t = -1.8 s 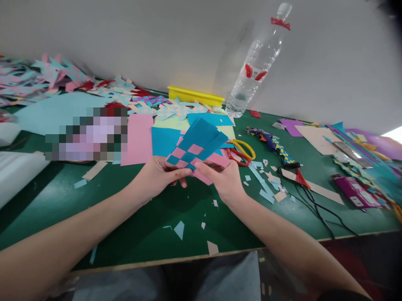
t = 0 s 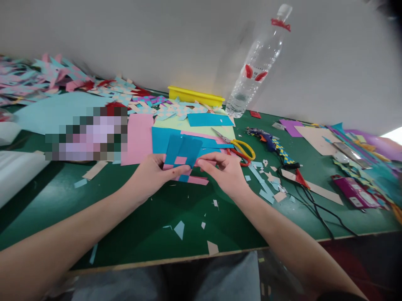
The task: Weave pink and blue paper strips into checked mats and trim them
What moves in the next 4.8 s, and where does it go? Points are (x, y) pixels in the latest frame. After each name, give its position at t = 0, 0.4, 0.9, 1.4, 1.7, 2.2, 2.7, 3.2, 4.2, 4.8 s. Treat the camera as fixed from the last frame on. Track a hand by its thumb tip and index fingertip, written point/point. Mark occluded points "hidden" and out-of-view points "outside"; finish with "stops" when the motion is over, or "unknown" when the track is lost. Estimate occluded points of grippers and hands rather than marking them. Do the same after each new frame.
pink and blue woven paper mat: (183, 160) (181, 159) (184, 161) (189, 165) (191, 164) (191, 167) (191, 166) (188, 166) (190, 180) (191, 178)
left hand: (190, 168)/(187, 166) (189, 168)/(187, 163) (191, 167)/(186, 164) (195, 175)/(189, 168) (187, 168)/(188, 152) (185, 165)/(180, 173) (188, 169)/(182, 174) (189, 168)/(188, 170) (186, 167)/(186, 168) (179, 172)/(185, 173)
right hand: (199, 163)/(196, 161) (200, 162)/(195, 164) (199, 164)/(194, 166) (194, 169)/(197, 173) (197, 169)/(198, 168) (196, 171)/(199, 175) (195, 175)/(197, 177) (192, 177)/(195, 162) (191, 176)/(207, 185) (194, 174)/(205, 185)

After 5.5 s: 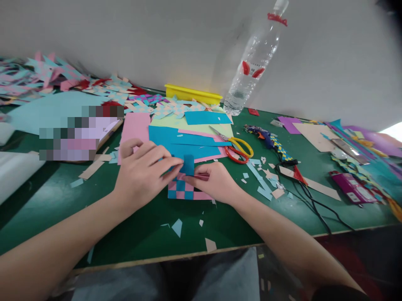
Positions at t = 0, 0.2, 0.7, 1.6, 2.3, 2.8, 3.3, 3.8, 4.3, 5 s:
pink and blue woven paper mat: (183, 179) (182, 179) (184, 179) (183, 178) (183, 178) (182, 178) (182, 179) (185, 179) (187, 177) (186, 171)
left hand: (178, 167)/(179, 166) (179, 162)/(180, 161) (179, 169)/(180, 178) (174, 164)/(182, 168) (176, 163)/(181, 164) (180, 173)/(186, 173) (178, 161)/(182, 165) (183, 164)/(184, 165) (184, 163)/(177, 134) (187, 168)/(185, 171)
right hand: (182, 178)/(200, 188) (185, 179)/(203, 188) (187, 176)/(205, 183) (184, 175)/(200, 184) (183, 175)/(203, 184) (183, 175)/(196, 186) (183, 176)/(202, 186) (191, 168)/(199, 148) (194, 163)/(192, 162) (195, 164)/(195, 161)

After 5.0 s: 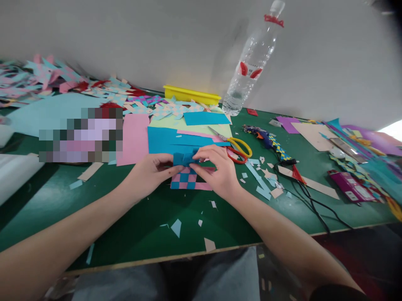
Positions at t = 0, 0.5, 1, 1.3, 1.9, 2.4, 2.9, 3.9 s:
pink and blue woven paper mat: (185, 171) (185, 171) (182, 167) (183, 167) (183, 172) (189, 165) (191, 167) (193, 170)
left hand: (185, 168)/(183, 171) (183, 163)/(180, 171) (181, 157)/(178, 167) (183, 162)/(179, 166) (184, 167)/(181, 168) (187, 172)/(182, 170) (188, 174)/(184, 177) (189, 178)/(187, 178)
right hand: (193, 164)/(193, 161) (193, 166)/(190, 168) (188, 173)/(185, 175) (188, 173)/(184, 176) (188, 170)/(194, 170) (193, 164)/(191, 168) (194, 164)/(191, 162) (192, 167)/(189, 167)

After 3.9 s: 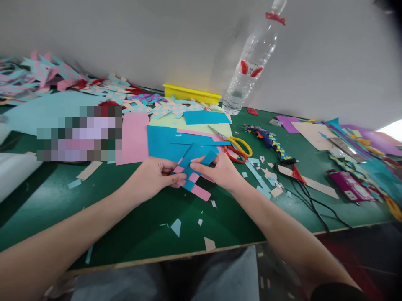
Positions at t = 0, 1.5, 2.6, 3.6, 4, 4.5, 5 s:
pink and blue woven paper mat: (193, 169) (194, 170) (184, 154) (189, 158) (184, 164) (183, 164) (183, 168)
left hand: (189, 177)/(187, 177) (190, 175)/(176, 185) (179, 159)/(172, 167) (181, 160)/(178, 156) (179, 156)/(180, 162) (181, 159)/(177, 164) (186, 165)/(183, 166)
right hand: (192, 166)/(189, 166) (192, 168)/(189, 167) (196, 159)/(197, 167) (192, 165)/(197, 173) (190, 170)/(197, 177) stops

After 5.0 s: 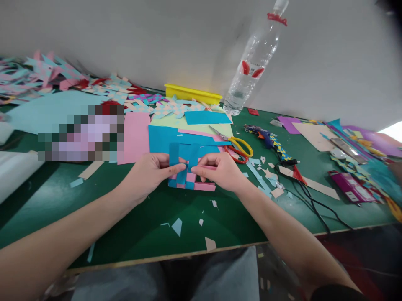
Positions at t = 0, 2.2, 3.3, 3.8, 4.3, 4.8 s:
pink and blue woven paper mat: (185, 167) (181, 162) (182, 163) (173, 150) (179, 156) (177, 152)
right hand: (191, 172)/(198, 175) (193, 165)/(196, 159) (195, 161)/(202, 156) (192, 165)/(193, 164) (186, 168)/(186, 175) (194, 166)/(189, 162)

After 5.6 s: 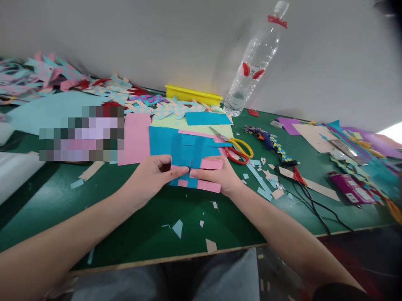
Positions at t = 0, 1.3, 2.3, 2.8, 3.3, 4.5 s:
pink and blue woven paper mat: (188, 162) (189, 159) (192, 156) (192, 156) (192, 157) (173, 159)
left hand: (188, 172)/(181, 173) (187, 169)/(178, 173) (192, 174)/(192, 171) (183, 162)/(181, 161) stops
right hand: (190, 175)/(193, 172) (193, 169)/(192, 163) (196, 167)/(198, 164) (196, 167)/(200, 165) (199, 167)/(193, 155) (195, 164)/(196, 169)

